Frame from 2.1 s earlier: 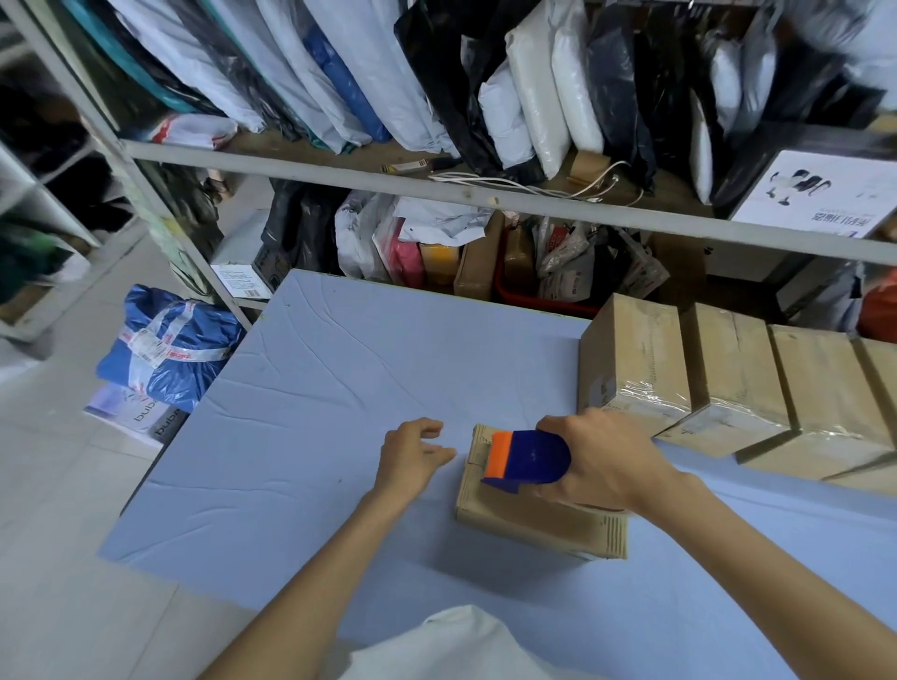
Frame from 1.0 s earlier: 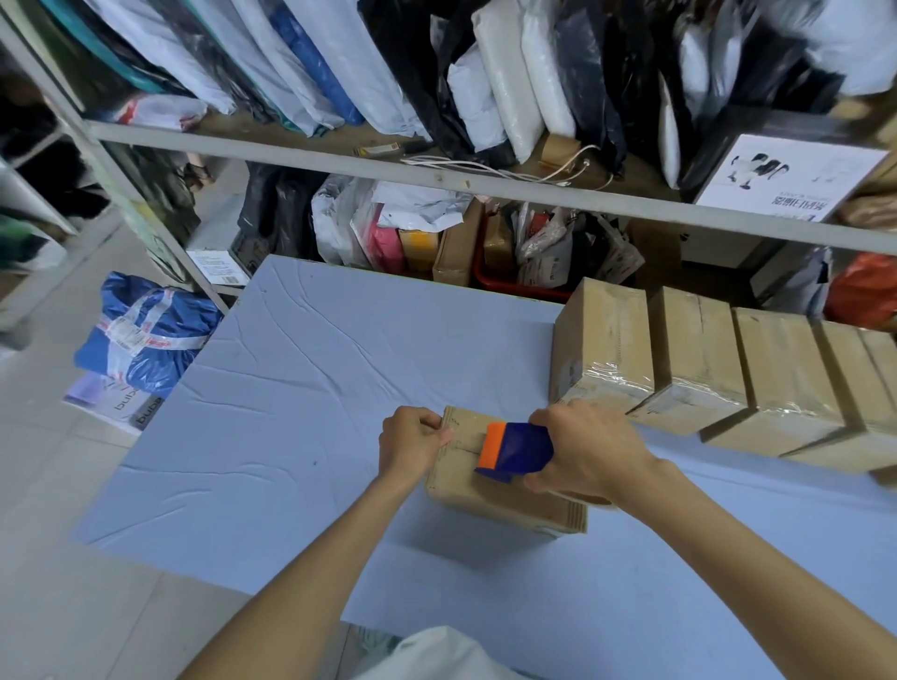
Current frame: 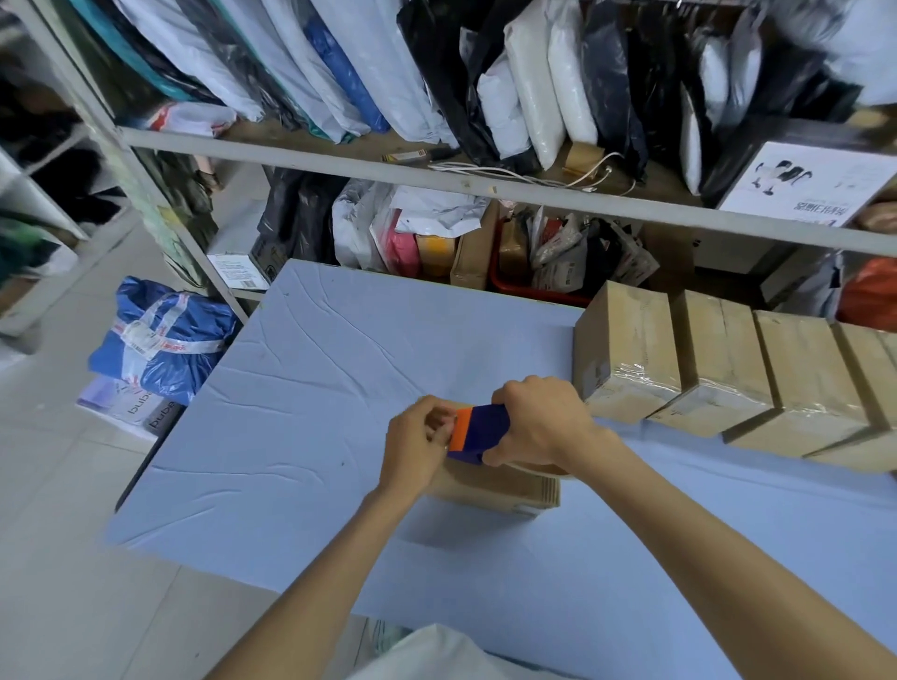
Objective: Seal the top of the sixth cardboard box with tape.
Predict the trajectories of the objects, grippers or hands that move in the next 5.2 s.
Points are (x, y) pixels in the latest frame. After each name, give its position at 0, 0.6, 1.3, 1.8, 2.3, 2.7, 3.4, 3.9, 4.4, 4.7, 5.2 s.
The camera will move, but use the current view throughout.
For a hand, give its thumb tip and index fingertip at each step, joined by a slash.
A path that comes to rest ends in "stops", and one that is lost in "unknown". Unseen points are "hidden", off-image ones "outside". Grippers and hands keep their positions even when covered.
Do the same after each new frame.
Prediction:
orange and blue tape dispenser: (496, 435) (541, 439) (595, 456) (614, 458) (692, 477) (682, 484) (633, 476) (622, 470) (630, 480) stops
left hand: (444, 429)/(456, 414) (455, 449)/(469, 429) (475, 446)/(495, 438) (519, 452)/(530, 436) (517, 458)/(530, 439) (517, 458)/(532, 439) (519, 454)/(529, 441) (526, 452)/(528, 442) (523, 452)/(531, 438) (523, 450)/(529, 438) (495, 401)/(483, 377)
right hand: (480, 453)/(497, 413) (524, 465)/(528, 415) (575, 476)/(572, 422) (596, 490)/(590, 430) (667, 511)/(653, 452) (656, 513)/(651, 467) (606, 492)/(620, 461) (618, 504)/(611, 469) (549, 446)/(572, 476) (560, 448)/(580, 479) (553, 438)/(547, 413)

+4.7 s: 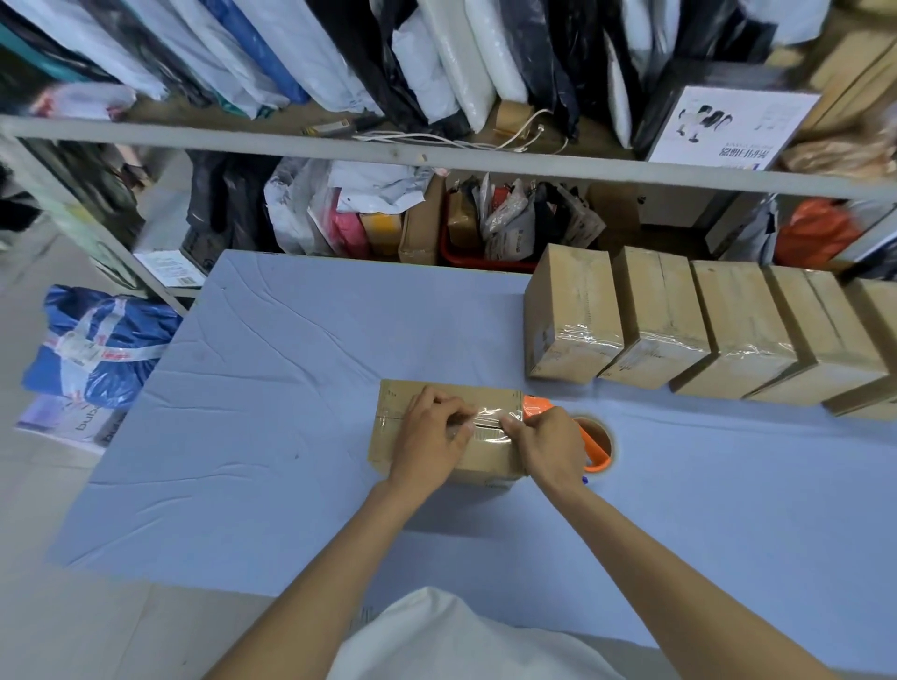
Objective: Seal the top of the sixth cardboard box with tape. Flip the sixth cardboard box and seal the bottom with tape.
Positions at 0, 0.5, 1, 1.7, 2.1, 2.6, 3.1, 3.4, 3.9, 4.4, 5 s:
small brown cardboard box: (448, 432) (438, 446) (432, 438) (446, 454) (447, 458) (437, 464) (431, 461) stops
orange and blue tape dispenser: (570, 437) (570, 437) (570, 437) (570, 437) (570, 437) (560, 427) (542, 406) (539, 389) (535, 380) (569, 384) (576, 375)
left hand: (470, 421)/(476, 408) (438, 376)/(426, 353) (423, 405)/(398, 365) (430, 436)/(402, 396) (442, 449)/(398, 405) (425, 448)/(396, 403) (437, 424)/(431, 360) (470, 405)/(489, 382) (466, 371)/(468, 376) (431, 383)/(439, 387) (455, 377)/(456, 376)
right hand: (507, 415)/(527, 443) (498, 406)/(491, 382) (483, 389)/(487, 384) (467, 435)/(483, 409) (461, 451)/(478, 411) (539, 464)/(570, 441) (544, 439)/(550, 420) (531, 428)/(543, 399) (513, 427)/(530, 361) (556, 420)/(564, 376) (565, 409)/(572, 363)

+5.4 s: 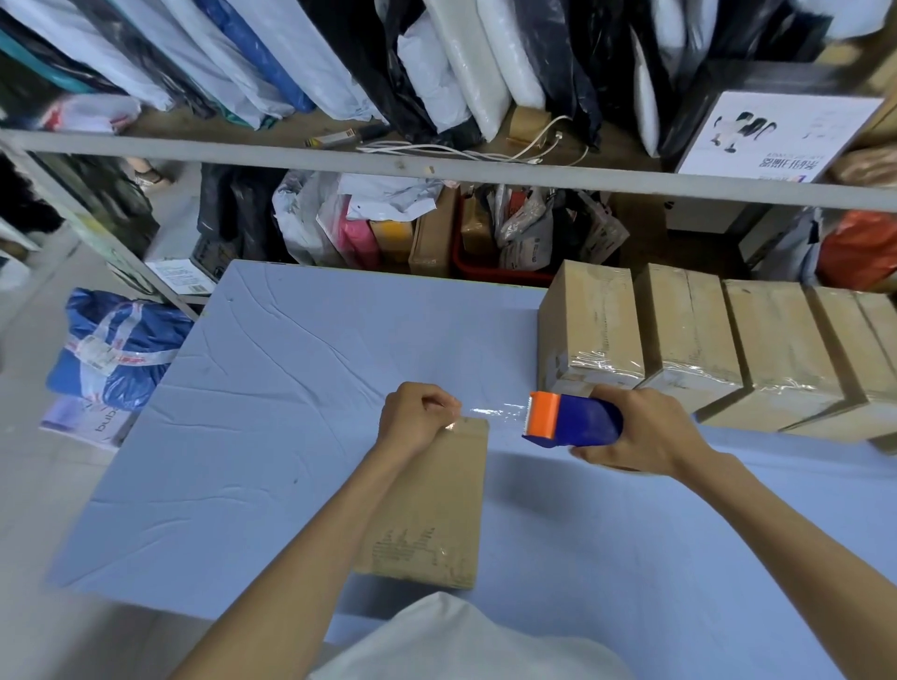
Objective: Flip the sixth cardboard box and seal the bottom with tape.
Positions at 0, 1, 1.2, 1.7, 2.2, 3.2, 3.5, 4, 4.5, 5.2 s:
small brown cardboard box: (426, 502) (426, 502) (425, 500) (446, 493) (434, 489) (416, 485) (416, 488) (414, 486) (418, 481) (411, 477)
orange and blue tape dispenser: (580, 421) (574, 423) (572, 424) (569, 424) (504, 415) (596, 456) (586, 464) (565, 464) (521, 439) (563, 431)
left hand: (451, 415)/(459, 412) (458, 416)/(457, 406) (457, 412)/(424, 369) (491, 450)/(448, 403) (434, 431)/(409, 388) (485, 456)/(416, 380) (484, 460)/(412, 379) (479, 456)/(413, 380) (473, 462)/(414, 380) (472, 449)/(403, 379)
right hand: (570, 449)/(579, 395) (565, 454)/(571, 401) (563, 456)/(570, 403) (564, 452)/(565, 397) (494, 438)/(506, 385) (588, 481)/(602, 443) (559, 478)/(588, 433) (537, 467)/(567, 431) (504, 449)/(528, 408) (556, 485)/(578, 449)

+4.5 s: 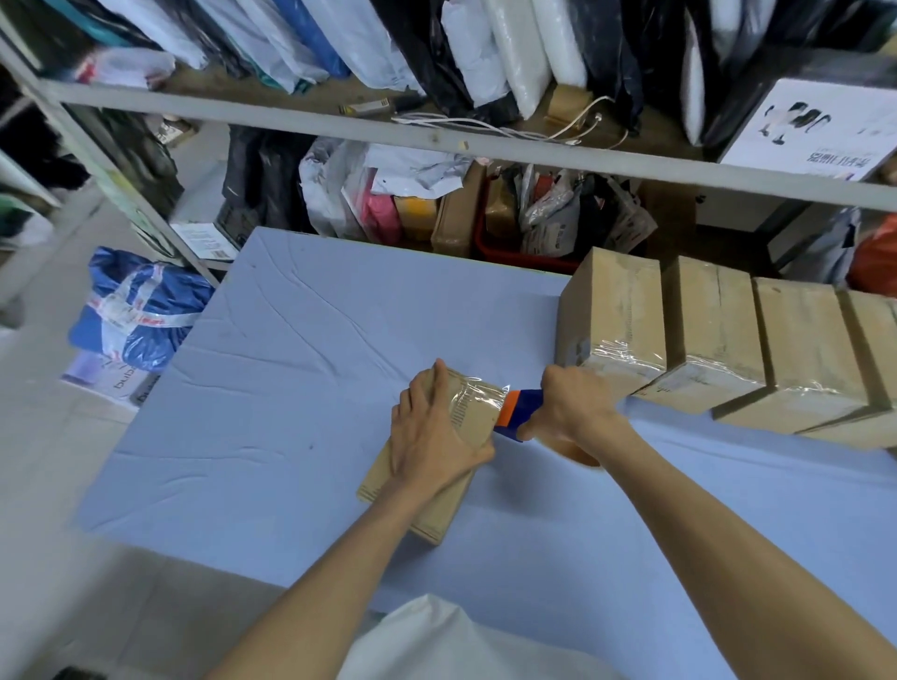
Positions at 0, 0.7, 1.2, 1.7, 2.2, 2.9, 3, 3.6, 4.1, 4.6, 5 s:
small brown cardboard box: (435, 454) (428, 449) (435, 452) (444, 449) (473, 440) (481, 451) (482, 450) (482, 449) (479, 446) (473, 447) (484, 439)
orange and blue tape dispenser: (544, 419) (582, 416) (578, 437) (584, 481) stops
left hand: (490, 440)/(437, 355) (491, 427)/(426, 354) (438, 387)/(406, 352) (431, 361)/(426, 346) (449, 385)/(443, 364) (460, 377)/(461, 382) (458, 375)/(459, 381) (452, 390)/(452, 360) (486, 383)/(465, 355) (465, 367)/(477, 357) (477, 377)/(493, 360)
right hand: (520, 429)/(548, 391) (567, 470)/(593, 436) (557, 479)/(586, 454) (501, 376)/(506, 364) (523, 395)/(525, 373) (525, 398)/(534, 396) (524, 394)/(533, 399) (527, 412)/(547, 374) (502, 394)/(543, 370) (500, 409)/(551, 377) (527, 418)/(552, 388)

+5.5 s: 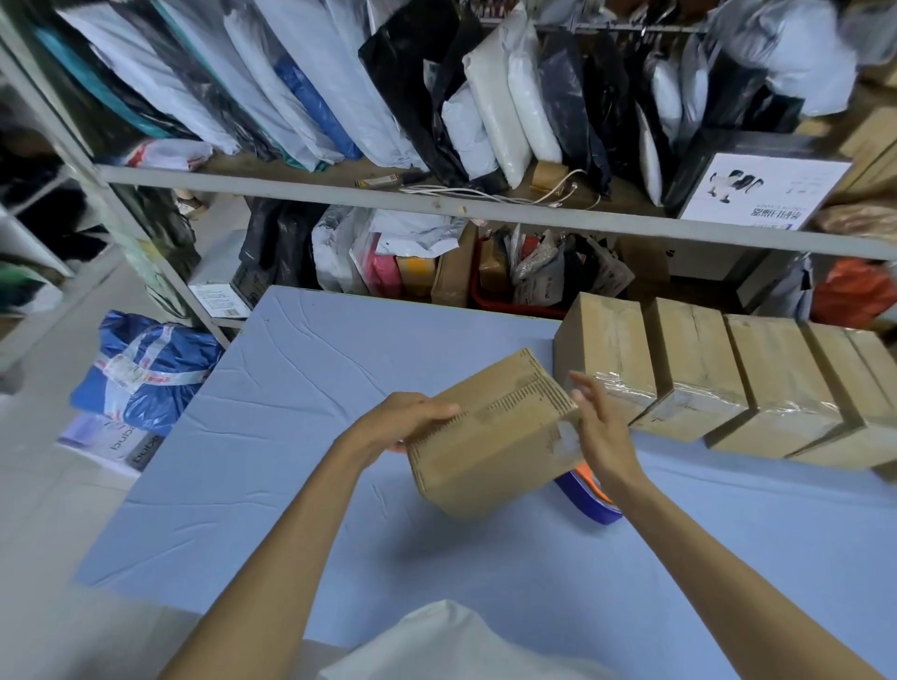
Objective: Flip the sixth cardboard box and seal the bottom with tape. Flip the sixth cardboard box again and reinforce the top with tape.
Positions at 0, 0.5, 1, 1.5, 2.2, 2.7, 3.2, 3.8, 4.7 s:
small brown cardboard box: (492, 435) (468, 449) (491, 471) (485, 507) (449, 513) (434, 512) stops
orange and blue tape dispenser: (591, 485) (591, 485) (591, 485) (591, 485) (603, 464) (597, 446) (595, 432) (577, 419) (566, 404)
left hand: (457, 398)/(450, 414) (474, 410)/(442, 363) (504, 413)/(474, 367) (496, 469)/(477, 415) (515, 500)/(455, 422) (492, 444)/(475, 401) (519, 418)/(535, 405) (503, 404)/(508, 413) (475, 408)/(480, 412)
right hand: (574, 385)/(559, 373) (535, 421)/(524, 429) (505, 446)/(508, 459) (513, 484)/(532, 462) (566, 503)/(594, 469) (567, 481)/(573, 447) (576, 469)/(583, 424) (543, 465)/(562, 405) (533, 454)/(542, 401)

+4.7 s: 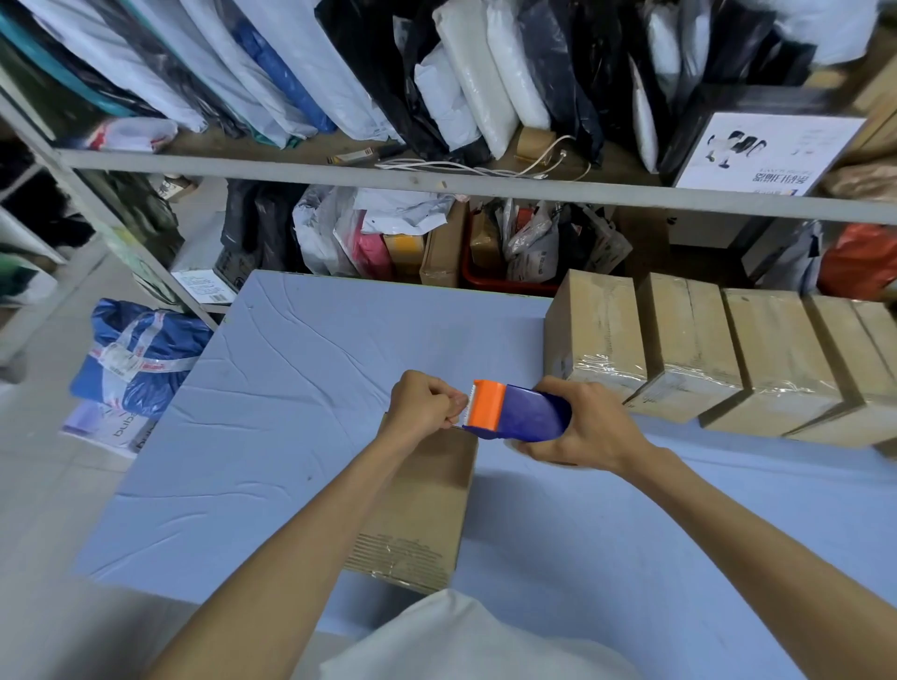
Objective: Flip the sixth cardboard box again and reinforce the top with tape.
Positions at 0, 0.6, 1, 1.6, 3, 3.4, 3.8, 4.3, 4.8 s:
small brown cardboard box: (413, 502) (413, 502) (413, 502) (419, 503) (461, 504) (443, 494) (419, 482) stops
orange and blue tape dispenser: (521, 412) (575, 447) (586, 443) (579, 440) (573, 436) (533, 422) (507, 411) (529, 424) (555, 438)
left hand: (456, 397)/(460, 402) (449, 413)/(451, 415) (466, 419)/(462, 416) (466, 420)/(461, 411) (501, 445)/(476, 409) (466, 417)/(450, 377) (498, 459)/(428, 383) (479, 450)/(424, 383) (486, 452)/(405, 390)
right hand: (511, 447)/(522, 390) (564, 479)/(574, 430) (579, 475)/(586, 424) (572, 474)/(579, 423) (556, 461)/(563, 407) (513, 443)/(527, 389) (486, 430)/(503, 381) (516, 450)/(528, 399) (543, 465)/(555, 417)

